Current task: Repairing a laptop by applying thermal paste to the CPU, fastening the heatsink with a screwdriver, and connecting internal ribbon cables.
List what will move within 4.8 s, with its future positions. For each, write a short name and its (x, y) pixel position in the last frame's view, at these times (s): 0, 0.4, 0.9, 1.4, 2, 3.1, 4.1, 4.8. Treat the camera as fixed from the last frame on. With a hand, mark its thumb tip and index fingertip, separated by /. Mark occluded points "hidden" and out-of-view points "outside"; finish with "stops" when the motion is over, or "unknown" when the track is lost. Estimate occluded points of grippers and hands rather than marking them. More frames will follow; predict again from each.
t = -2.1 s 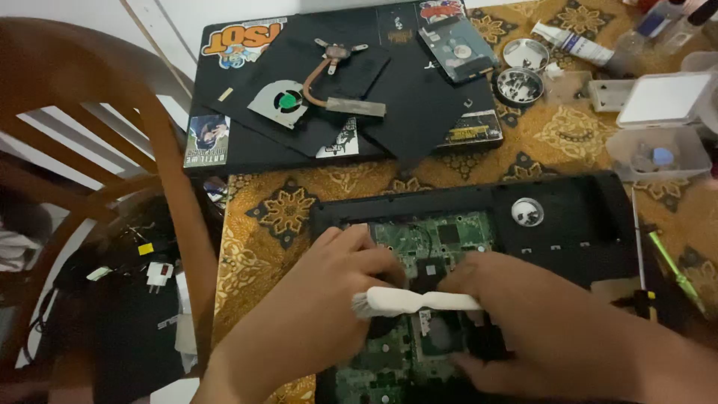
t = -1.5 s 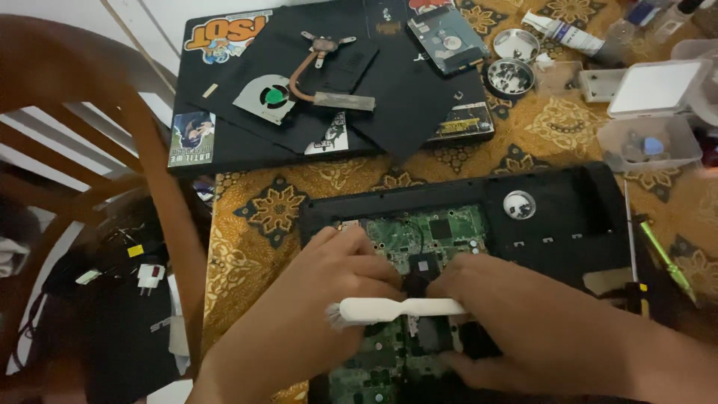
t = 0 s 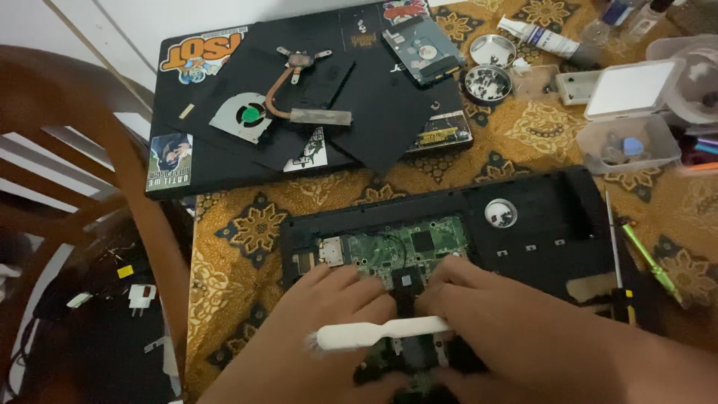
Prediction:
left hand: (412, 375)/(386, 328) (419, 376)/(383, 331) (412, 369)/(379, 340) (413, 370)/(373, 344) (413, 371)/(375, 344) (408, 371)/(396, 321) (395, 353)/(376, 332) (399, 343)/(366, 345)
right hand: (441, 371)/(428, 335) (446, 373)/(420, 328) (435, 370)/(410, 332) (432, 373)/(413, 335) (432, 370)/(412, 334) (428, 366)/(429, 341) (434, 364)/(410, 339) (434, 361)/(440, 344)

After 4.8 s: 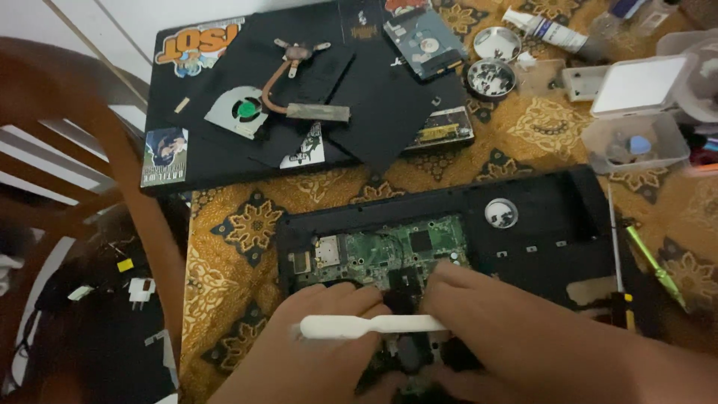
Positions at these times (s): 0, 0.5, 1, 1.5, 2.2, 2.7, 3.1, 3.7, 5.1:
white toothbrush: (379, 324) (650, 114) outside outside hidden hidden outside stops
yellow and black screwdriver: (619, 286) (619, 286) (619, 286) (619, 286) outside (570, 240) (516, 302) (522, 330) (513, 398)
left hand: (395, 345)/(362, 347) (407, 380)/(398, 337) (404, 375)/(408, 321) (412, 379)/(407, 327) (427, 384)/(405, 340) (433, 388)/(413, 333) (436, 375)/(418, 328) stops
right hand: (430, 365)/(437, 347) (620, 193)/(551, 214) outside outside outside (625, 207)/(648, 126) (531, 302)/(534, 218) (550, 340)/(566, 212) outside/(519, 390)

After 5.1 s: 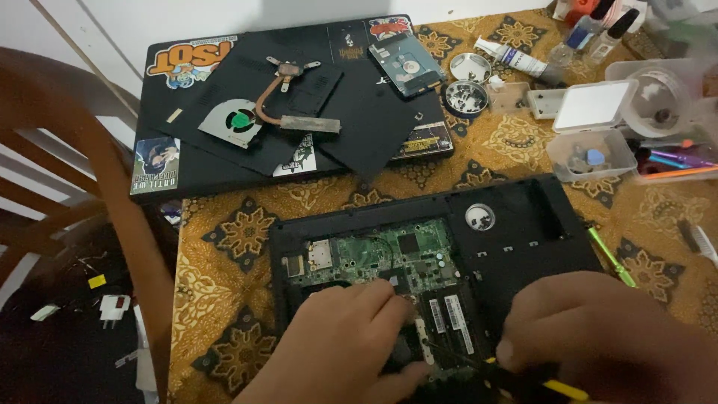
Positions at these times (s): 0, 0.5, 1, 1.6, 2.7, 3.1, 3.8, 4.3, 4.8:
yellow and black screwdriver: (499, 367) (493, 373) (507, 323) (492, 318) (483, 344) (474, 361) (481, 369) (479, 344) (482, 353)
right hand: (543, 403)/(504, 363) outside/(497, 381) (539, 329)/(508, 315) (524, 362)/(532, 269) (519, 356)/(475, 342) (517, 382)/(460, 335) (517, 384)/(456, 351) (530, 349)/(484, 332) (523, 389)/(472, 341)

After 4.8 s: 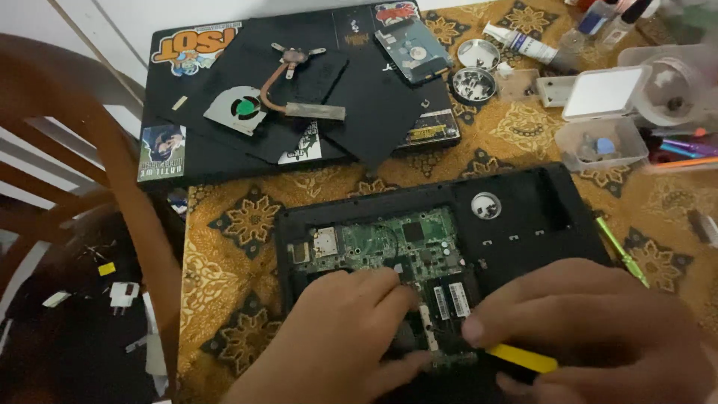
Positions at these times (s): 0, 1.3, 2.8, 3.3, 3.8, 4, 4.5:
right hand: (525, 381)/(475, 334) (513, 377)/(480, 341) (536, 333)/(466, 309) (536, 374)/(472, 322) (516, 373)/(465, 318) (538, 356)/(477, 320) (533, 372)/(463, 326)

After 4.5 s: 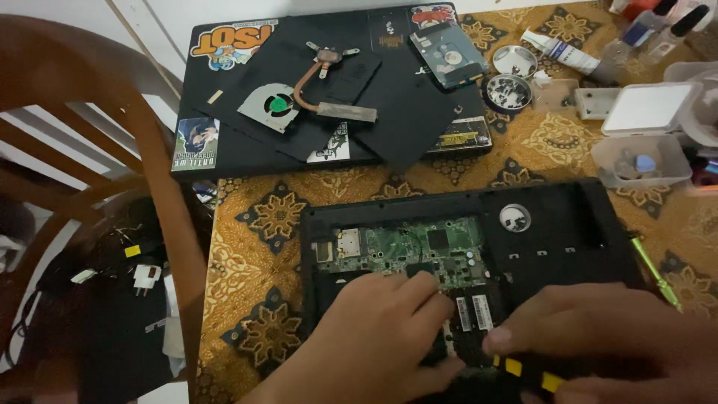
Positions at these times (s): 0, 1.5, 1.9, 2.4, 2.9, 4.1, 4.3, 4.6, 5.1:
yellow and black screwdriver: (501, 362) (509, 357) (507, 349) (508, 353) (592, 283) (578, 266) (578, 269) (578, 274) (543, 281)
left hand: (466, 361)/(441, 321) (464, 361)/(448, 320) (466, 361)/(450, 318) (465, 363)/(447, 318) (459, 368)/(449, 316) (457, 361)/(441, 316) (452, 362)/(443, 313) (442, 363)/(439, 316) (434, 365)/(432, 312)
right hand: (564, 391)/(489, 335) (546, 372)/(482, 334) (527, 382)/(488, 319) (543, 395)/(483, 351) (608, 258)/(685, 175) (580, 228)/(619, 156) (581, 231)/(621, 161) (570, 238)/(621, 163) (578, 263)/(616, 181)

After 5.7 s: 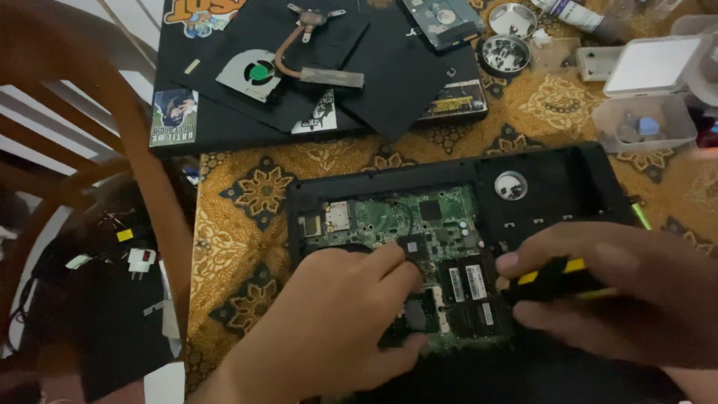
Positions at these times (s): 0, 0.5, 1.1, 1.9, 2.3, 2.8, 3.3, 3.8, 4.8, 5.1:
yellow and black screwdriver: (518, 284) (520, 326) (519, 313) (511, 329) (511, 330) (507, 324) (505, 325) (507, 326) (510, 324) (515, 324)
left hand: (431, 341)/(411, 296) (433, 340)/(417, 293) (433, 342)/(415, 293) (438, 339)/(419, 292) (433, 339)/(421, 289) (428, 337)/(422, 287) (437, 341)/(427, 283) (438, 336)/(425, 282) (443, 335)/(427, 280) (445, 339)/(429, 285)
right hand: (532, 314)/(531, 250) (578, 354)/(511, 304) (574, 330)/(512, 295) (530, 390)/(497, 310) (518, 367)/(490, 307) (519, 359)/(494, 305) (502, 355)/(486, 308) (501, 354)/(488, 306) (524, 361)/(489, 322) (529, 347)/(516, 328)

